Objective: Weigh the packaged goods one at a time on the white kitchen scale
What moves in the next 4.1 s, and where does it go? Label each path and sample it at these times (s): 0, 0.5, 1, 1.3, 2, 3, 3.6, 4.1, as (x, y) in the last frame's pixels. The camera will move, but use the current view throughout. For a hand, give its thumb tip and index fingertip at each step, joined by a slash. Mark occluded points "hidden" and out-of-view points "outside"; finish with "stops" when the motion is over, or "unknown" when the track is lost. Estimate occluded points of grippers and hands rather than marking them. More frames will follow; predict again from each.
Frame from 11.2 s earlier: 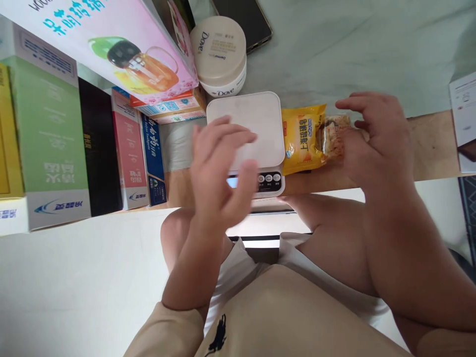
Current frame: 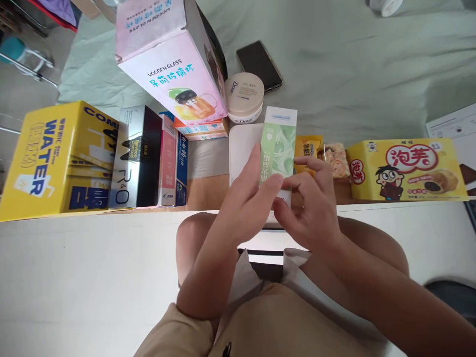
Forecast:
green toothpaste box: (277, 159) (272, 155) (272, 155) (272, 155) (295, 139) (475, 141) outside outside
right hand: (275, 195)/(276, 189) (281, 179)/(284, 165) (301, 174)/(297, 163) (294, 177)/(290, 166) (269, 191)/(284, 150) (451, 187)/outside outside outside

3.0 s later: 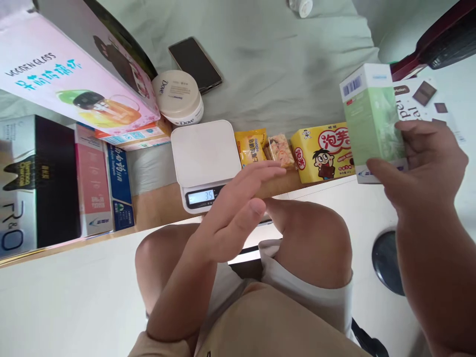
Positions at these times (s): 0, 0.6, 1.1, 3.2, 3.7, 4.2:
green toothpaste box: (373, 124) (423, 113) (446, 107) hidden hidden hidden
black and silver toothpaste box: (33, 183) (33, 183) hidden (55, 188) (67, 194) (215, 160)
left hand: (252, 205)/(293, 177) (259, 195)/(295, 178) outside/(444, 161) unknown
right hand: (364, 164)/(388, 130) (393, 151)/(432, 119) (424, 151)/(469, 117) (30, 270)/outside (78, 261)/outside (207, 215)/(202, 211)

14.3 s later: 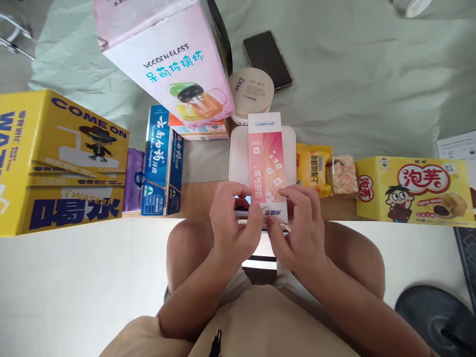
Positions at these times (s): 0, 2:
pink toothpaste box: (267, 167) outside
left hand: (253, 200)/(253, 197) outside
right hand: (271, 215)/(277, 194) outside

